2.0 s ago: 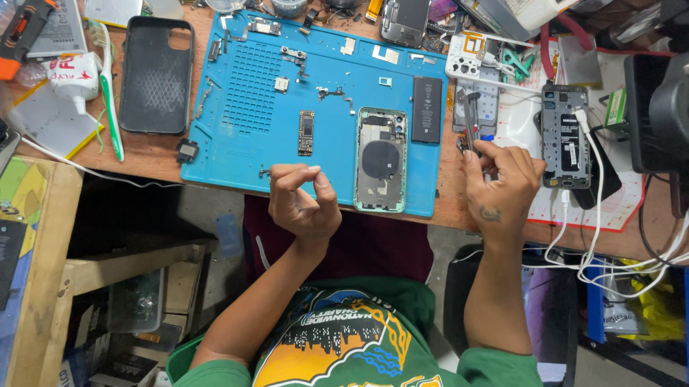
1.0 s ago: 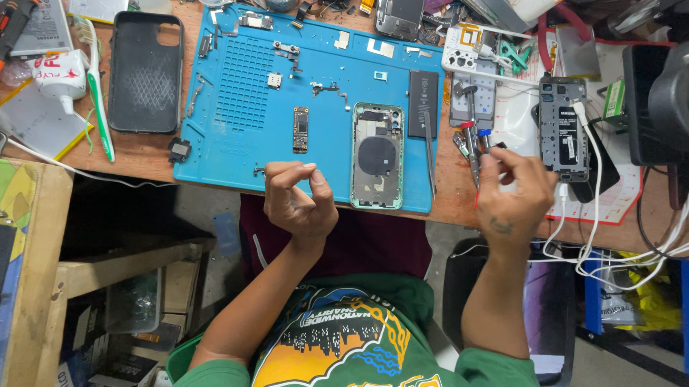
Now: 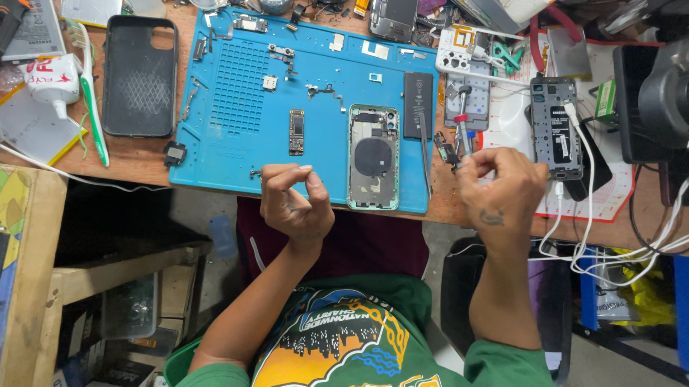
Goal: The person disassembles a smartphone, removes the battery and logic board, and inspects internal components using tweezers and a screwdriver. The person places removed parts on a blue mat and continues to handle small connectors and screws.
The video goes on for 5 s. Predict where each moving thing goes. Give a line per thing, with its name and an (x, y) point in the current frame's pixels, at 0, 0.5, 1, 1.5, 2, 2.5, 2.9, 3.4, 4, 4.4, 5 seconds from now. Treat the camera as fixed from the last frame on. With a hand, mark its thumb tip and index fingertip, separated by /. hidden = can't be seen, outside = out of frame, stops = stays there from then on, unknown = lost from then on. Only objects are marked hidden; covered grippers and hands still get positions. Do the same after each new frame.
red-capped screwdriver: (465, 141) (435, 156) (435, 156) (435, 156) (435, 156) (435, 156) (435, 156) (457, 141) (465, 143) stops
black flex cable: (447, 151) (447, 151) (447, 151) (444, 177) (416, 185) (415, 187) (407, 188) (406, 198) (415, 192) stops
left hand: (310, 174)/(306, 170) (311, 175)/(307, 172) (313, 175)/(309, 171) (400, 204)/(387, 172) (403, 185)/(395, 163) (397, 185)/(388, 161) (388, 186)/(378, 163) (391, 195)/(382, 170) (402, 195)/(390, 167) (401, 196)/(395, 172) (393, 182)/(389, 183)
right hand: (467, 161)/(474, 168) (457, 160)/(469, 165) (479, 156)/(490, 165) (461, 172)/(461, 180) (446, 188)/(446, 196) (451, 191)/(444, 193) (439, 173)/(450, 164) (451, 159)/(460, 153) (433, 194)/(444, 171) (436, 189)/(447, 168) (429, 188)/(441, 171)

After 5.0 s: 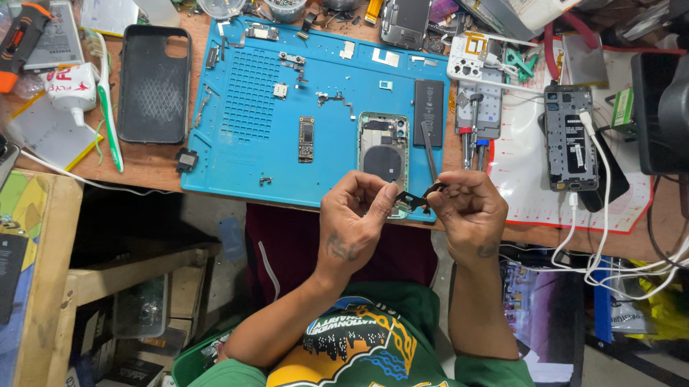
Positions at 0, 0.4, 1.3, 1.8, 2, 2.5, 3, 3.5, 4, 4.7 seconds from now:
black flex cable: (415, 200) (432, 162) (434, 136) stops
black-capped screwdriver: (474, 127) (474, 127) (496, 113) (504, 109) (505, 112) (500, 129) (493, 130) stops
left hand: (395, 189)/(391, 190) (365, 179)/(361, 168) (347, 176)/(345, 173) (346, 177)/(344, 174) (346, 177)/(344, 174) (346, 177)/(344, 173) (347, 178)/(345, 175) (349, 179)/(349, 177) stops
right hand: (431, 195)/(444, 179) (454, 155)/(466, 138) (456, 121)/(466, 109) (456, 123)/(465, 109) (453, 122)/(464, 109) (461, 131)/(475, 114) (457, 168)/(461, 155) (434, 187)/(441, 176) (424, 188)/(430, 179) (426, 188)/(430, 179)

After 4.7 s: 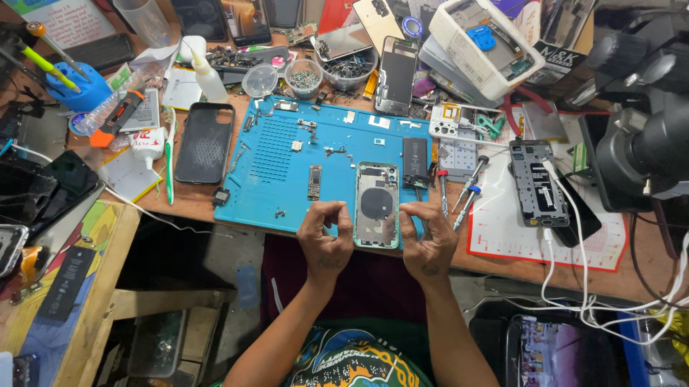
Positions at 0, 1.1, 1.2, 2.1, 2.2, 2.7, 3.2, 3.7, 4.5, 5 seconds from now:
left hand: (343, 210)/(342, 207) (341, 207)/(339, 203) (340, 207)/(338, 203) (368, 258)/(400, 222) (381, 276)/(404, 226) (413, 284)/(422, 232) (413, 263)/(413, 246) (356, 246)/(354, 249) (335, 211)/(328, 238) (336, 211)/(331, 237)
right hand: (402, 216)/(405, 208) (392, 213)/(395, 206) (392, 213)/(394, 205) (393, 255)/(368, 225) (377, 257)/(359, 235) (381, 232)/(373, 223) (383, 249)/(366, 226) (441, 222)/(413, 201) (424, 209)/(420, 204) (405, 210)/(403, 202)

